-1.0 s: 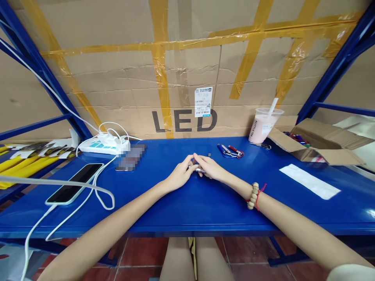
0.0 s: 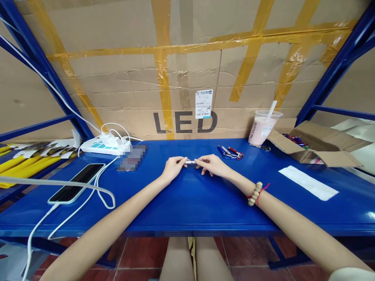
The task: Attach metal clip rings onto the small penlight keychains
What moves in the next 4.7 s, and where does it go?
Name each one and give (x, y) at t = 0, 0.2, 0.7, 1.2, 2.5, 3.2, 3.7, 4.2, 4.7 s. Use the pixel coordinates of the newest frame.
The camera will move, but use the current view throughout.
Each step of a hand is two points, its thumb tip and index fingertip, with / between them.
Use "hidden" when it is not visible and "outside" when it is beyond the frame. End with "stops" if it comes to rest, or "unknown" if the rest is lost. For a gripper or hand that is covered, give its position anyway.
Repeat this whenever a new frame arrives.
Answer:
silver penlight keychain: (190, 162) (188, 161) (177, 158) (179, 157) (182, 156) (179, 158) stops
blue penlight keychain: (222, 151) (222, 151) (222, 150) (221, 150) (197, 159) (198, 161) (198, 161) (197, 160) (197, 157)
left hand: (187, 157)/(190, 161) (184, 157)/(188, 159) (176, 158)/(177, 154) (180, 156)/(184, 154) (186, 150)/(187, 151) (179, 146)/(187, 151) stops
right hand: (194, 160)/(194, 166) (197, 158)/(196, 163) (222, 152)/(224, 150) (223, 155)/(224, 152) (195, 159)/(192, 163) (193, 162)/(190, 163) (193, 161)/(190, 163) (194, 160)/(189, 159) (195, 157)/(190, 158)

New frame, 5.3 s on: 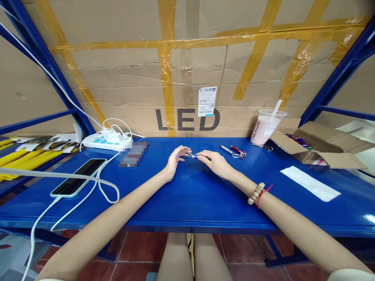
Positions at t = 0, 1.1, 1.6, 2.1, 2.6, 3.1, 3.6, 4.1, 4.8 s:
left hand: (182, 145)/(190, 150) (183, 145)/(190, 149) (183, 145)/(190, 150) (183, 146)/(190, 150) (184, 147)/(191, 150) (185, 148)/(191, 152) (185, 149)/(191, 152) (192, 152)/(193, 155) (192, 161)/(192, 157)
right hand: (197, 155)/(192, 158) (198, 153)/(194, 159) (197, 154)/(195, 160) (196, 156)/(193, 158) (196, 156)/(193, 158) (197, 156)/(193, 156) (196, 157)/(192, 157) (194, 160)/(192, 160) (194, 163)/(193, 159)

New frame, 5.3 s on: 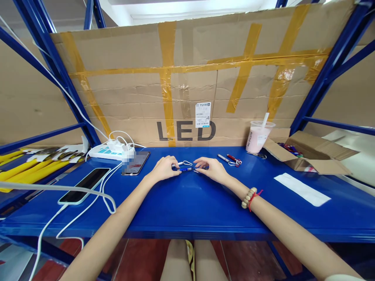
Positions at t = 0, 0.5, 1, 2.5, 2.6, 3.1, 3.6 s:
silver penlight keychain: (223, 158) (222, 157) (198, 158) (198, 165) stops
left hand: (180, 171)/(178, 171) (180, 167)/(178, 165) (190, 165)/(191, 162) (179, 153)/(188, 158) stops
right hand: (197, 169)/(194, 163) (222, 161)/(224, 160) (202, 160)/(198, 158) (194, 166)/(196, 170) stops

